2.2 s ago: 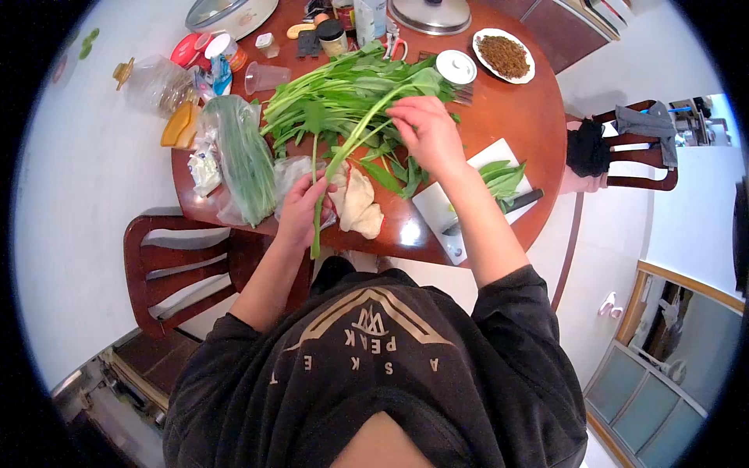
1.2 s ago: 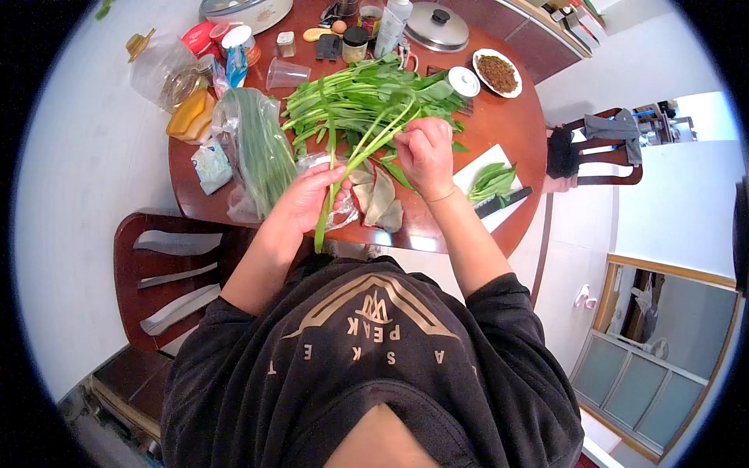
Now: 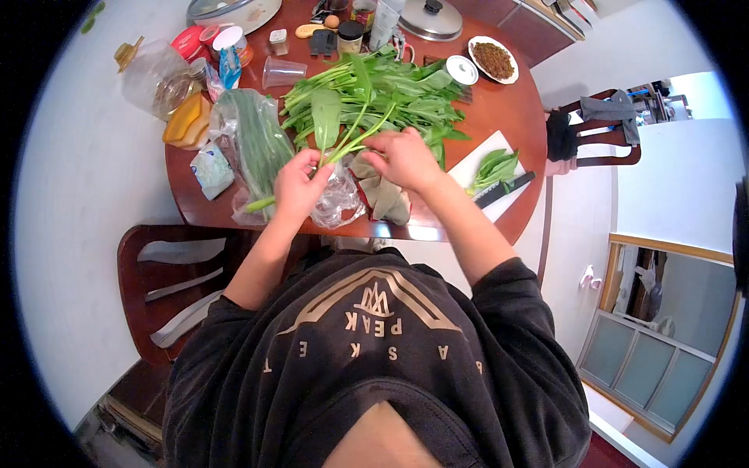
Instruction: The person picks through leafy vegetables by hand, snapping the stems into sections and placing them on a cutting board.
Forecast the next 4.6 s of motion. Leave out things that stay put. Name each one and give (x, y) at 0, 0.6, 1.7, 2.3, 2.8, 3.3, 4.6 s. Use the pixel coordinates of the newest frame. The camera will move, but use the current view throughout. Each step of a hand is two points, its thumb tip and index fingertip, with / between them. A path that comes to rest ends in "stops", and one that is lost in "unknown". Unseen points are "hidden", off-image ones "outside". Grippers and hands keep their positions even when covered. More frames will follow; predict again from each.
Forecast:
leafy green vegetable stalk: (342, 152) (347, 143) (344, 116) (344, 122) (383, 153) (405, 155) (437, 156)
left hand: (328, 166)/(322, 162) (346, 157)/(340, 156) (355, 128)/(353, 129) (348, 139)/(341, 142) (367, 158)/(367, 161) (392, 162)/(393, 161) (430, 160)/(423, 160)
right hand: (368, 159)/(368, 146) (359, 140)/(361, 140) (360, 164)/(356, 166) (417, 127)/(415, 126) (413, 149)/(411, 147) (446, 134)/(441, 138) (468, 143)/(460, 148)

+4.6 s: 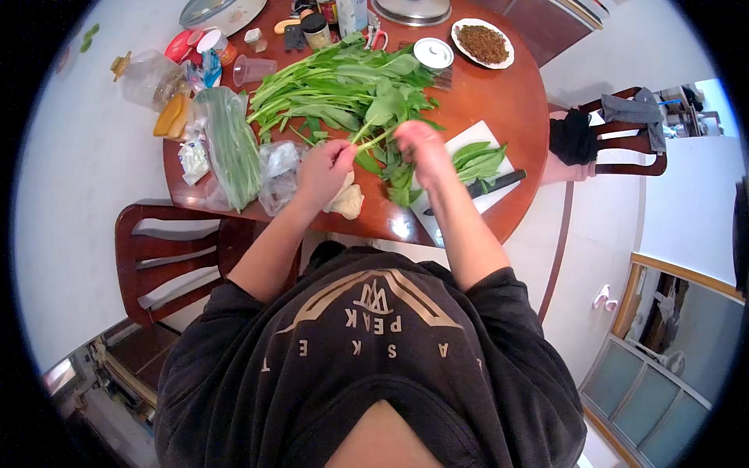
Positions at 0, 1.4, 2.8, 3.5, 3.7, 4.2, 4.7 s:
leafy green vegetable stalk: (364, 145) (357, 146) (351, 157) (337, 145) (326, 142) (294, 152) (289, 136)
left hand: (351, 150)/(350, 150) (346, 154)/(344, 151) (343, 169)/(345, 163) (326, 159)/(330, 160) (313, 153)/(317, 156) (279, 156)/(284, 157) (278, 146)/(284, 148)
right hand: (402, 129)/(395, 136) (391, 151)/(389, 141) (381, 149)/(374, 142) (356, 128)/(352, 133) (348, 124)/(343, 129) (311, 148)/(319, 152) (356, 115)/(352, 114)

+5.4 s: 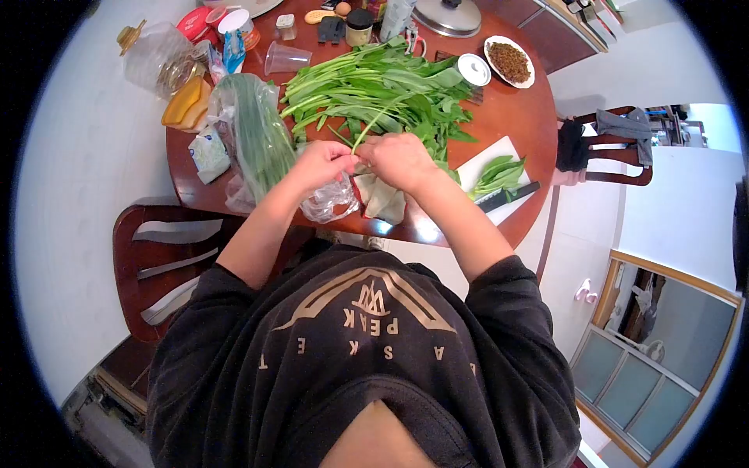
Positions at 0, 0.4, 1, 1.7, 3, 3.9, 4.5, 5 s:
leafy green vegetable stalk: (356, 150) (374, 140) (378, 151) (401, 169) (386, 158) (348, 132) (356, 152) (362, 132)
left hand: (355, 159)/(354, 163) (377, 146)/(377, 151) (376, 161)/(377, 165) (398, 176)/(399, 171) (377, 166)/(377, 165) (337, 136)/(338, 135) (349, 152)/(349, 150) (355, 129)/(355, 122)
right hand: (373, 161)/(369, 156) (405, 128)/(400, 133) (442, 110)/(437, 105) (452, 140)/(450, 138) (404, 146)/(403, 147) (371, 117)/(369, 121) (364, 151)/(366, 153) (471, 156)/(470, 150)

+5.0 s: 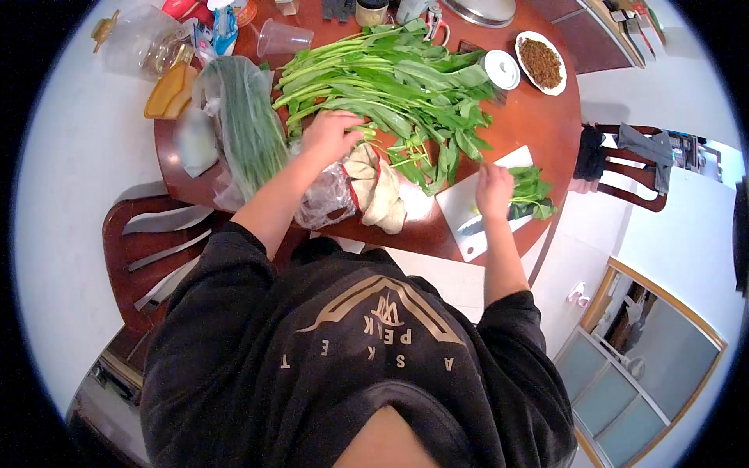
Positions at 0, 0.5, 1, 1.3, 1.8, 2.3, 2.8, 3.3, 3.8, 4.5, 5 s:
leafy green vegetable stalk: hidden (355, 101) (331, 125) (332, 159) (354, 186) (359, 174) (368, 171) (358, 168) (364, 160) (379, 165) (412, 180)
left hand: (356, 130)/(357, 122) (324, 112)/(321, 106) (298, 143)/(310, 146) (312, 172)/(321, 165) (320, 207)/(329, 191) (331, 194)/(334, 179) (338, 192)/(341, 175) (333, 185)/(332, 177) (347, 173)/(343, 168) (361, 187)/(359, 181) (398, 195)/(392, 189)
right hand: (484, 171)/(484, 163) (486, 188)/(488, 174) (417, 163)/(410, 152) (419, 144)/(414, 131) (408, 173)/(398, 156) (425, 166)/(420, 156) (430, 159)/(428, 144) (406, 149)/(400, 139) (418, 123)/(411, 123) (439, 151)/(441, 146) (437, 181)/(437, 172)

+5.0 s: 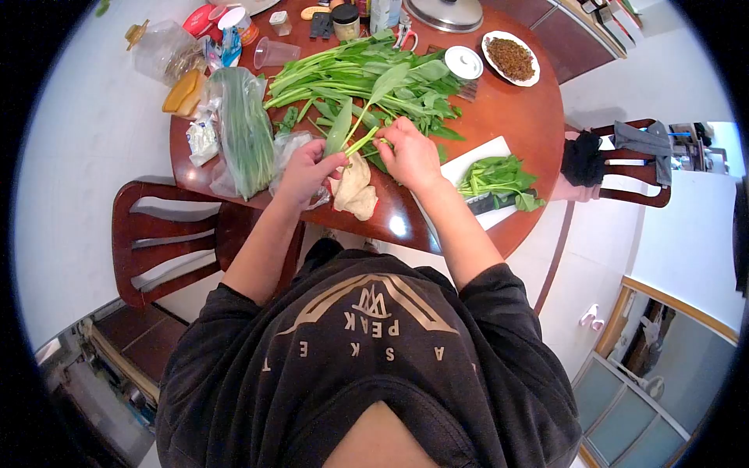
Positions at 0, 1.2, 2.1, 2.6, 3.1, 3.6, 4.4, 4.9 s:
leafy green vegetable stalk: (358, 144) (348, 154) (331, 144) (325, 138) (327, 144) (337, 130) (326, 146) (312, 142)
left hand: (344, 155)/(342, 153) (337, 162)/(337, 157) (317, 149)/(318, 146) (313, 151)/(314, 148) (322, 155)/(325, 150) (328, 135)/(329, 135) (317, 149)/(320, 149) (302, 150)/(311, 143)
right hand: (382, 144)/(383, 138) (369, 151)/(364, 146) (349, 135)/(352, 133) (378, 116)/(379, 108) (335, 156)/(336, 149) (390, 99)/(383, 102) (337, 145)/(335, 140) (359, 113)/(356, 117)

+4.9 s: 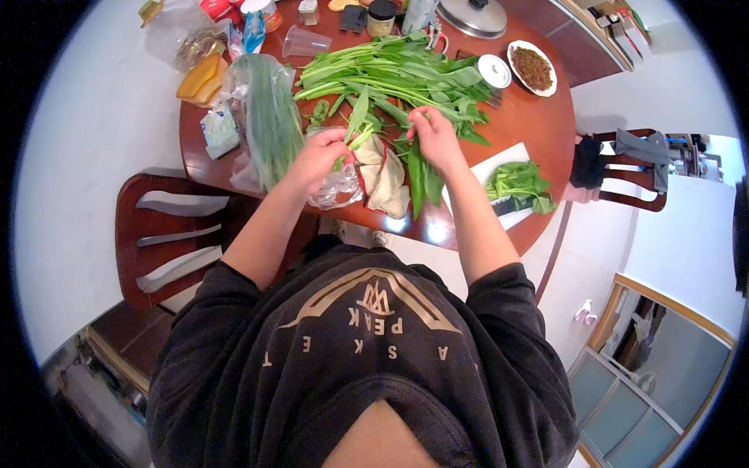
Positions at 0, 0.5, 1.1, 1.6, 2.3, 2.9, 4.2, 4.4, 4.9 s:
leafy green vegetable stalk: (358, 140) (366, 147) (371, 130) (362, 135) (369, 131) (364, 121) hidden hidden hidden
left hand: (352, 148)/(361, 142) (352, 147)/(354, 138) (353, 131)/(352, 125) (353, 134)/(353, 125) (360, 136)/(369, 121) (336, 92)/(340, 75) (306, 133)/(311, 141) (305, 135)/(313, 138) (314, 133)/(316, 135)
right hand: (412, 116)/(407, 119) (386, 143)/(387, 135) (396, 117)/(393, 122) (385, 130)/(380, 121) (488, 147)/(494, 143) (488, 169)/(489, 159) (427, 82)/(428, 70) (419, 93)/(417, 85) (430, 104)/(430, 103)

